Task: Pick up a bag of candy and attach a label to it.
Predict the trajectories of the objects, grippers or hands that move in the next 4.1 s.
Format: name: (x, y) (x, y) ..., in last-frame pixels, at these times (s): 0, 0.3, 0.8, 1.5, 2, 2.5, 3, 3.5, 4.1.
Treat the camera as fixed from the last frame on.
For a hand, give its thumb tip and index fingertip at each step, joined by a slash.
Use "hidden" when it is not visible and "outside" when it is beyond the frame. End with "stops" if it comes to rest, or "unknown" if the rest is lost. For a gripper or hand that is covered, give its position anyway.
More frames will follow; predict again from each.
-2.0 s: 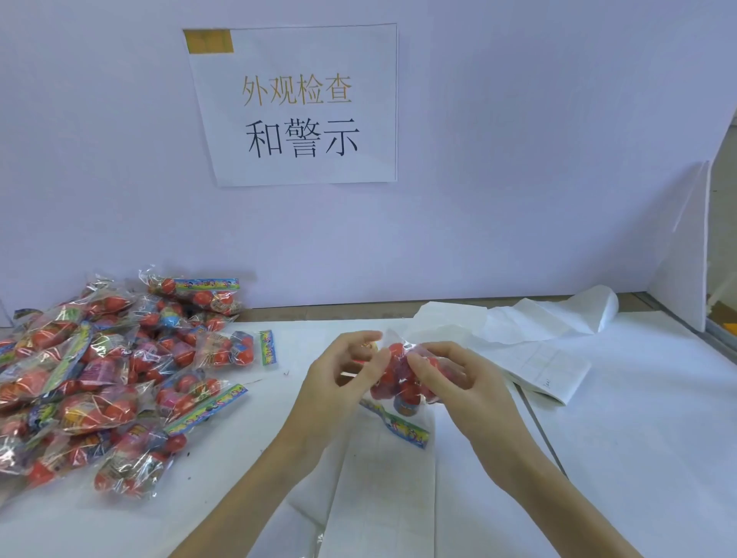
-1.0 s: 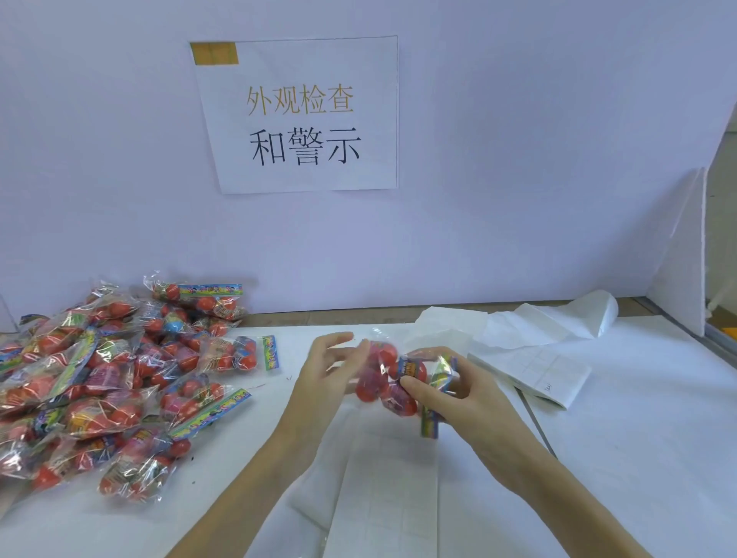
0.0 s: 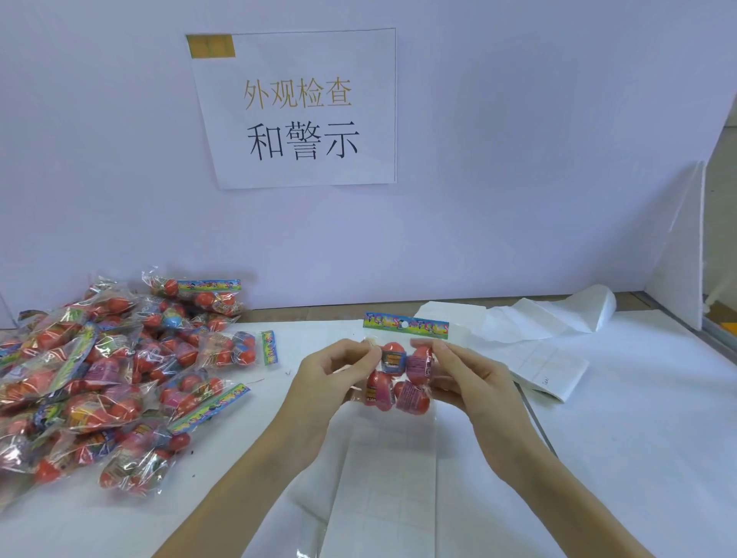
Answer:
clear bag of red and pink candy eggs: (400, 368) (393, 359) (371, 350) (374, 361) (374, 368) (371, 350) (377, 350) (317, 323) (334, 333)
long white folded strip of labels: (386, 474) (386, 474) (386, 474) (386, 474) (386, 474) (386, 474) (386, 474) (386, 474) (389, 430)
left hand: (377, 351)/(383, 361) (361, 345)/(364, 354) (374, 346)/(378, 333) (351, 333)/(363, 333) (382, 331)/(378, 345) (382, 357)/(377, 336) (369, 348)/(386, 333) (320, 342)/(349, 338) (361, 347)/(359, 362)
right hand: (435, 343)/(413, 342) (417, 349)/(404, 346) (399, 374)/(408, 348) (389, 381)/(382, 389) (392, 397)/(391, 369) (402, 364)/(401, 355) (415, 358)/(415, 353) (404, 401)/(400, 372) (408, 371)/(423, 347)

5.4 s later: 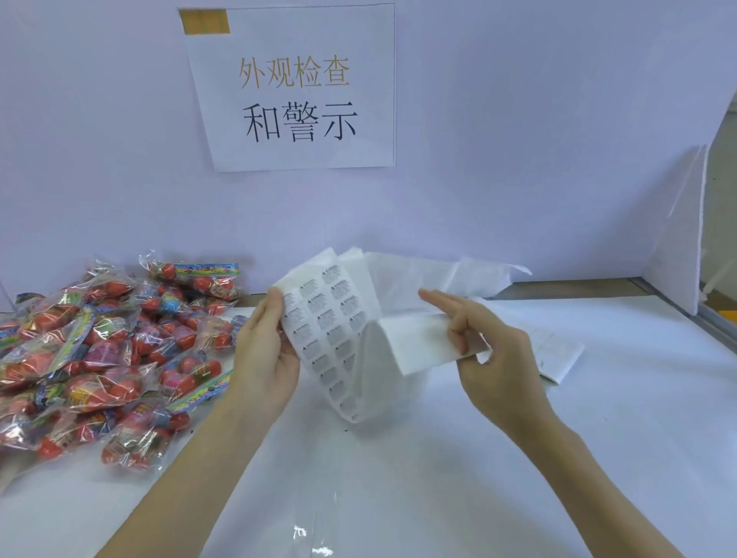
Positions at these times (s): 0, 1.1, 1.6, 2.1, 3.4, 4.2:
clear bag of red and pink candy eggs: hidden (333, 338) (351, 333) (352, 300) (371, 317) (369, 327)
long white folded strip of labels: (363, 345) (397, 389) (392, 397) (394, 401) (394, 417) (392, 416)
left hand: (280, 291)/(302, 287) (362, 323)/(377, 352) (397, 354)/(396, 350) (389, 343)/(380, 336) (390, 357)/(390, 364) (381, 348)/(388, 363)
right hand: (476, 358)/(446, 339) (419, 341)/(414, 331) (421, 342)/(426, 332) (417, 341)/(421, 351) (401, 363)/(400, 358) (407, 361)/(392, 349)

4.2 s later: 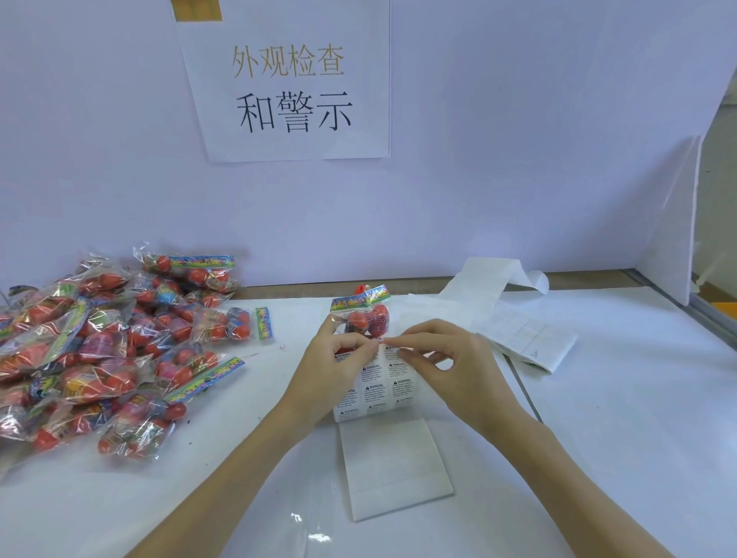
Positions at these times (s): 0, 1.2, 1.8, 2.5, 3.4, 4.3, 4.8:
clear bag of red and pink candy eggs: (365, 318) (374, 318) (374, 319) (377, 316) (374, 321) (322, 301) (363, 303)
long white folded strip of labels: (387, 405) (390, 409) (390, 410) (386, 412) (387, 413) (388, 429) (388, 429)
small white warning label: hidden hidden hidden (403, 358) (401, 355) (433, 304) (394, 327)
left hand: (377, 339)/(384, 354) (387, 346)/(388, 361) (388, 346)/(391, 362) (386, 348)/(391, 363) (383, 340)/(389, 361) (333, 295)/(352, 295) (390, 338)/(384, 283)
right hand: (402, 351)/(387, 339) (393, 359)/(401, 364) (399, 351)/(405, 364) (396, 360)/(395, 353) (400, 352)/(395, 346) (444, 311)/(432, 296) (405, 327)/(418, 277)

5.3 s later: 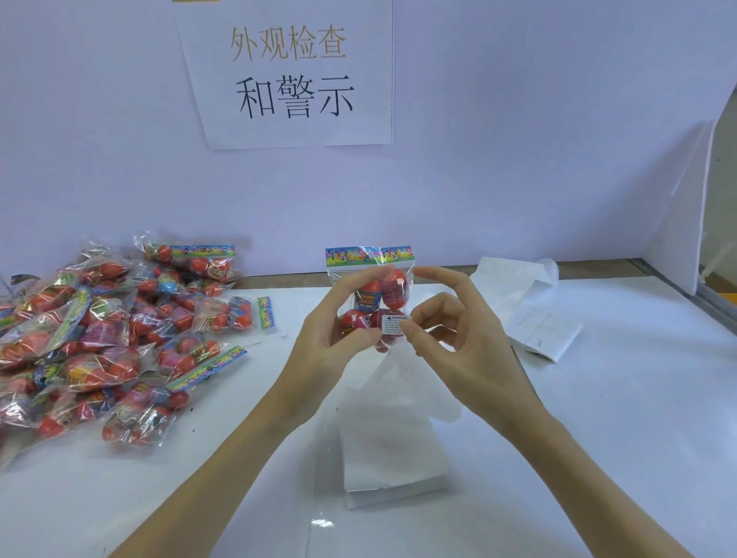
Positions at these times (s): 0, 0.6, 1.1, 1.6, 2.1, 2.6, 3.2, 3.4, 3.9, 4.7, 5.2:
clear bag of red and pink candy eggs: (372, 296) (373, 297) (380, 298) (381, 304) (375, 322) (376, 331) hidden hidden hidden hidden hidden
clear bag of red, blue and orange candy eggs: (233, 314) (233, 314) (233, 314) (233, 314) (233, 314) (233, 314) (247, 314) (269, 306) (409, 315) (392, 310) (405, 284)
small white warning label: (394, 324) (398, 323) (401, 320) (402, 325) (400, 329) (398, 343) hidden hidden hidden hidden hidden
left hand: (378, 328)/(386, 270) (392, 318)/(389, 273) (389, 316)/(384, 265) (398, 321)/(376, 260) (352, 293)/(356, 288) (345, 282)/(352, 280) (268, 328)/(257, 320) (296, 309)/(284, 301) (414, 353)/(402, 284) (350, 297)/(362, 291) (375, 319)/(368, 297)
right hand: (406, 326)/(414, 275) (414, 306)/(404, 302) (424, 300)/(396, 319) (397, 316)/(393, 328) (419, 308)/(398, 311) (402, 325)/(399, 341) (511, 265)/(488, 249) (465, 286)/(437, 287) (415, 303)/(394, 308) (417, 306)/(397, 320) (440, 290)/(415, 294)

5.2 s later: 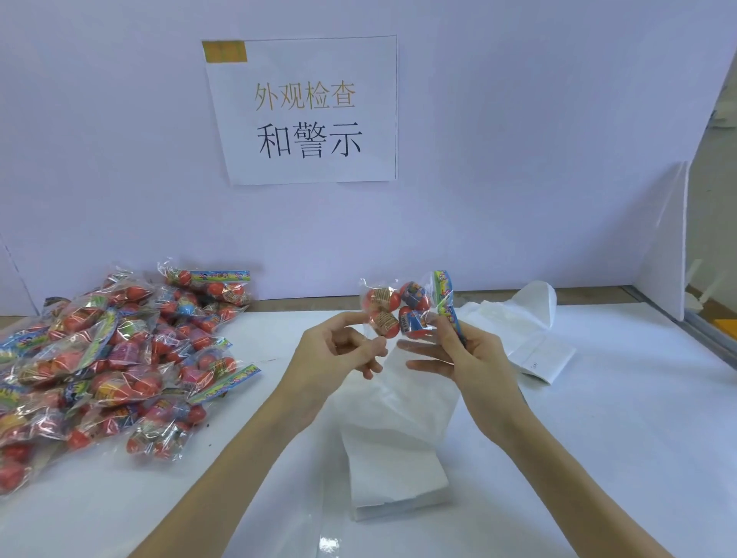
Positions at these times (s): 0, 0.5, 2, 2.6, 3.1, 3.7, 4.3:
clear bag of red, blue and orange candy eggs: (408, 309) (423, 325) (385, 309) (385, 332) (384, 344) (380, 339) (377, 347)
left hand: (380, 341)/(374, 320) (376, 332)/(379, 320) (349, 312)/(353, 324) (351, 316)/(366, 318) (356, 313)/(356, 317) (369, 326)/(368, 314) (350, 313)/(348, 334)
right hand: (439, 315)/(417, 318) (453, 309)/(427, 323) (430, 319)/(405, 330) (404, 367)/(399, 337) (434, 324)/(406, 348) (407, 340)/(421, 307) (421, 326)/(400, 336)

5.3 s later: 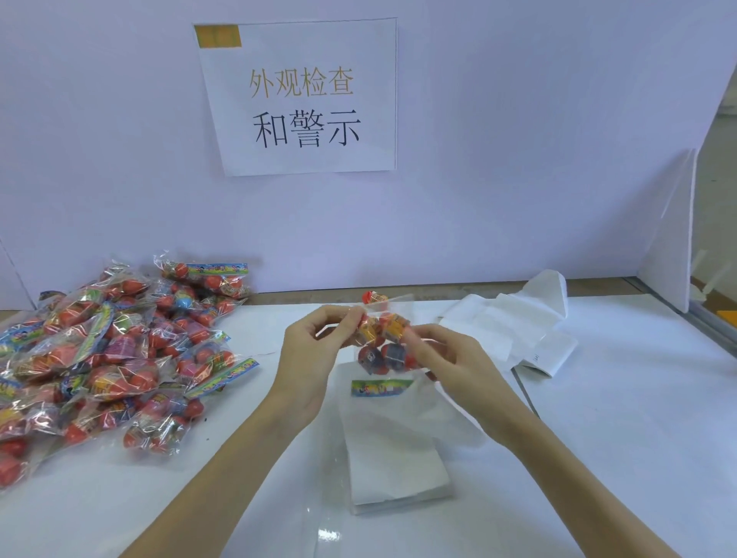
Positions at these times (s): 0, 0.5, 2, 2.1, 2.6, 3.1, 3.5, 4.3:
clear bag of red, blue and orange candy eggs: (383, 347) (384, 351) (365, 328) (366, 329) (373, 331) (340, 305) (369, 311) (348, 297)
long white folded strip of labels: (396, 426) (396, 426) (396, 426) (396, 426) (396, 426) (396, 426) (392, 418) (394, 385)
left hand: (358, 310)/(364, 320) (357, 310)/(366, 314) (351, 306)/(358, 309) (349, 305)/(354, 305) (353, 300)/(367, 310) (332, 310)/(352, 297) (396, 352)/(387, 347) (381, 345)/(379, 333)
right hand: (409, 326)/(394, 339) (406, 331)/(396, 346) (400, 344)/(397, 346) (407, 342)/(396, 348) (404, 334)/(395, 361) (394, 386)/(396, 333) (416, 343)/(412, 326) (465, 305)/(460, 293)

